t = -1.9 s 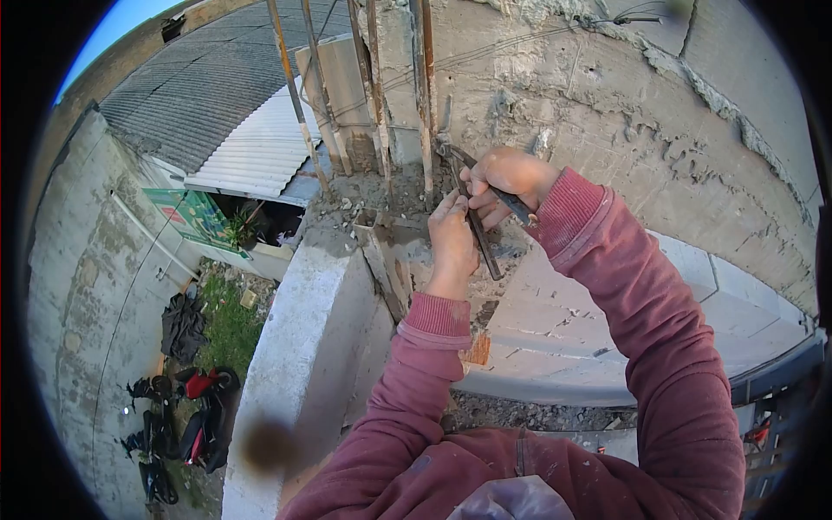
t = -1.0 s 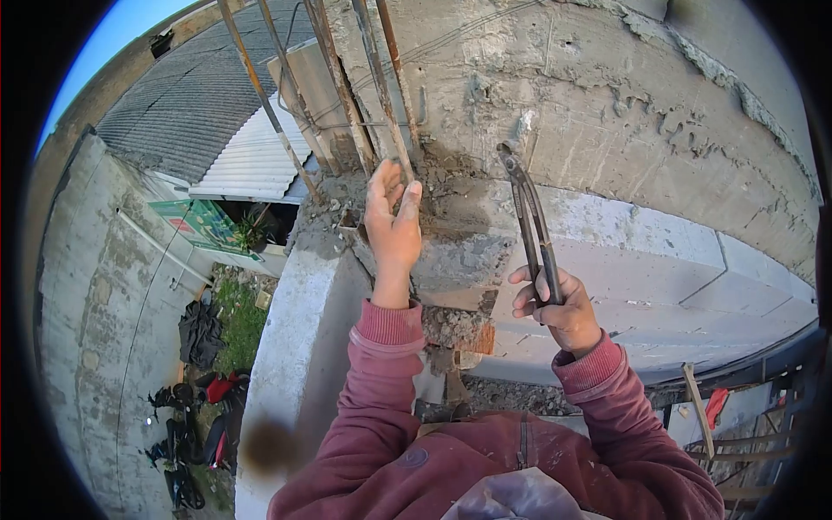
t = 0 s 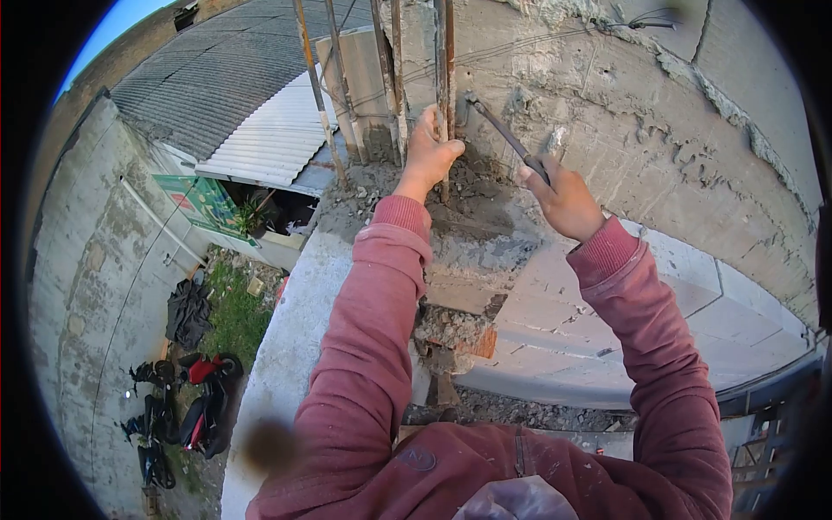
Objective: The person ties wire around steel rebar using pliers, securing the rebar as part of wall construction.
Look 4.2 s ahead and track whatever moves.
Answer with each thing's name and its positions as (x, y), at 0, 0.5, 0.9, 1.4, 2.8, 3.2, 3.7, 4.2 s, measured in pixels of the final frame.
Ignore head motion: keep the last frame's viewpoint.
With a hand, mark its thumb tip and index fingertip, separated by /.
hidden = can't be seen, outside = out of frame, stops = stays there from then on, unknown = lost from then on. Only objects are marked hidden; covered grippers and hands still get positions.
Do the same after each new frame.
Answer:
long-handled steel pliers: (510, 138) (496, 125) (506, 162) (504, 152) (367, 161) (369, 160) (369, 161) (371, 167)
left hand: (458, 144)/(435, 108) (456, 166)/(431, 118) (457, 168)/(424, 122) (448, 164)/(403, 122) (373, 134)/(375, 146) (375, 133)/(378, 147) (375, 135)/(378, 147) (380, 136)/(388, 144)
right hand: (521, 171)/(535, 176) (520, 161)/(523, 174) (521, 180)/(533, 185) (526, 180)/(528, 199) (367, 151)/(348, 148) (375, 150)/(348, 149) (372, 152)/(353, 151) (366, 160)/(337, 178)

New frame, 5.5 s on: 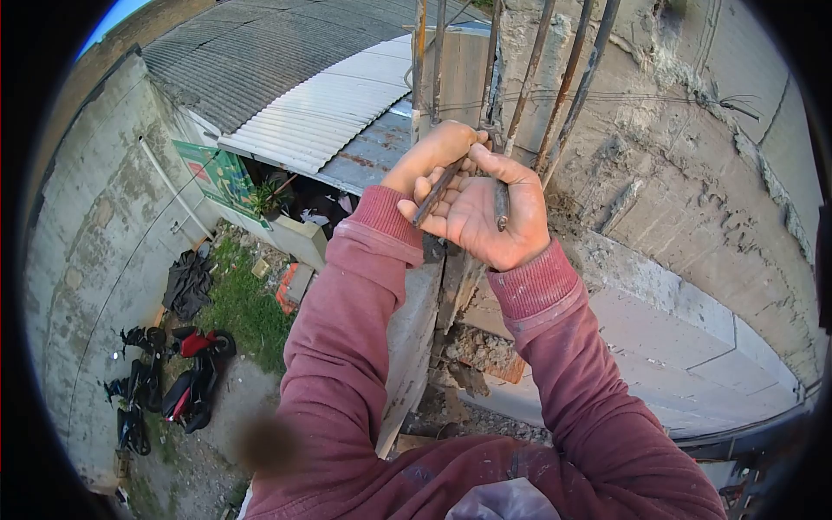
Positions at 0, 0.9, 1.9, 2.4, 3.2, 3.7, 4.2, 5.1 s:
long-handled steel pliers: (476, 166) (470, 183) (473, 164) (457, 177) (485, 200) (487, 201) (387, 381) (468, 184)
left hand: (481, 136)/(480, 150) (476, 149)/(478, 165) (486, 203)/(452, 188) (411, 175)/(402, 173) (423, 168)/(425, 175) (422, 164)/(422, 170) (421, 162)/(422, 165) (457, 182)/(451, 177)
right hand: (478, 157)/(444, 164) (480, 172)/(447, 182) (453, 213)/(452, 217) (455, 176)/(447, 191) (485, 221)/(492, 230) (489, 223)/(494, 228) (425, 467)/(433, 445) (485, 187)/(432, 181)

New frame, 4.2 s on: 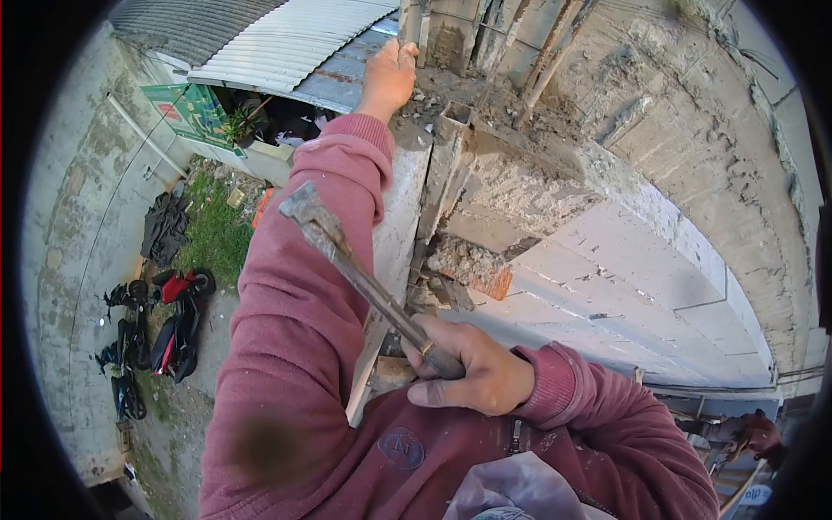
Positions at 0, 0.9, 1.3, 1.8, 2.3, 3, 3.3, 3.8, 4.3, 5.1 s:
long-handled steel pliers: (364, 281) (465, 59) (475, 48) (481, 59) (475, 55) (470, 50) (471, 47) (447, 60) (467, 49) (464, 54)
left hand: (409, 48)/(409, 53) (452, 60)/(444, 58) (450, 40)/(444, 34) (449, 43)/(444, 34) (456, 42)/(449, 38) (452, 36)/(458, 36) (451, 34)/(457, 36) (443, 43)/(450, 41) (453, 33)/(458, 33) (451, 37)/(458, 38)
right hand: (414, 393)/(422, 364) (489, 53)/(424, 51) (495, 37)/(426, 35) (500, 45)/(430, 39) (484, 44)/(439, 44) (501, 40)/(429, 43) (501, 35)/(431, 39) (448, 59)/(413, 56) (494, 38)/(425, 40) (477, 35)/(430, 38)

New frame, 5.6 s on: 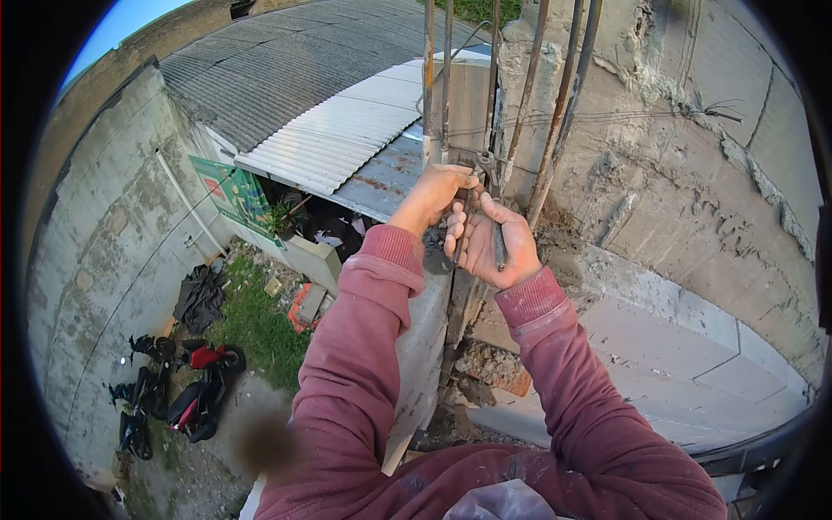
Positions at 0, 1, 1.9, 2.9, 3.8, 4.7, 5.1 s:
long-handled steel pliers: (481, 208) (508, 209) (615, 319) (451, 184) (455, 174) (453, 178) (456, 172)
left hand: (477, 180)/(480, 176) (417, 186)/(415, 174) (417, 177)/(433, 190) (438, 187)/(442, 190) (431, 190)/(431, 192) (435, 184)/(440, 188) (442, 186)/(447, 185)
right hand: (483, 194)/(466, 207) (490, 242)/(493, 242) (585, 375)/(576, 356) (459, 174)/(425, 196) (468, 171)/(428, 193) (466, 169)/(432, 191) (462, 150)/(444, 170)

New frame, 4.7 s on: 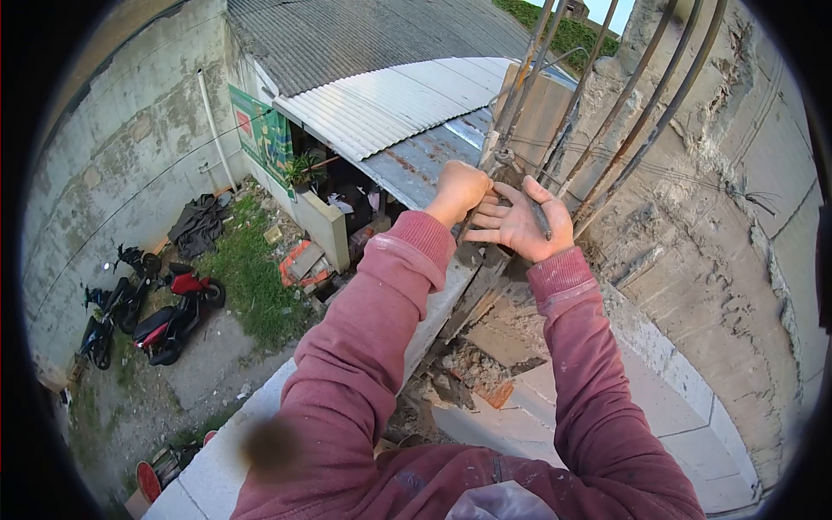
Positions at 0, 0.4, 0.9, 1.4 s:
long-handled steel pliers: (510, 179) (514, 175) (521, 196) (520, 185)
left hand: (491, 180)/(492, 185) (495, 184)/(499, 184) (508, 191)/(517, 192) (508, 190)/(513, 189)
right hand: (528, 175)/(486, 186) (534, 157)/(503, 170) (524, 182)/(505, 181) (525, 168)/(503, 179)

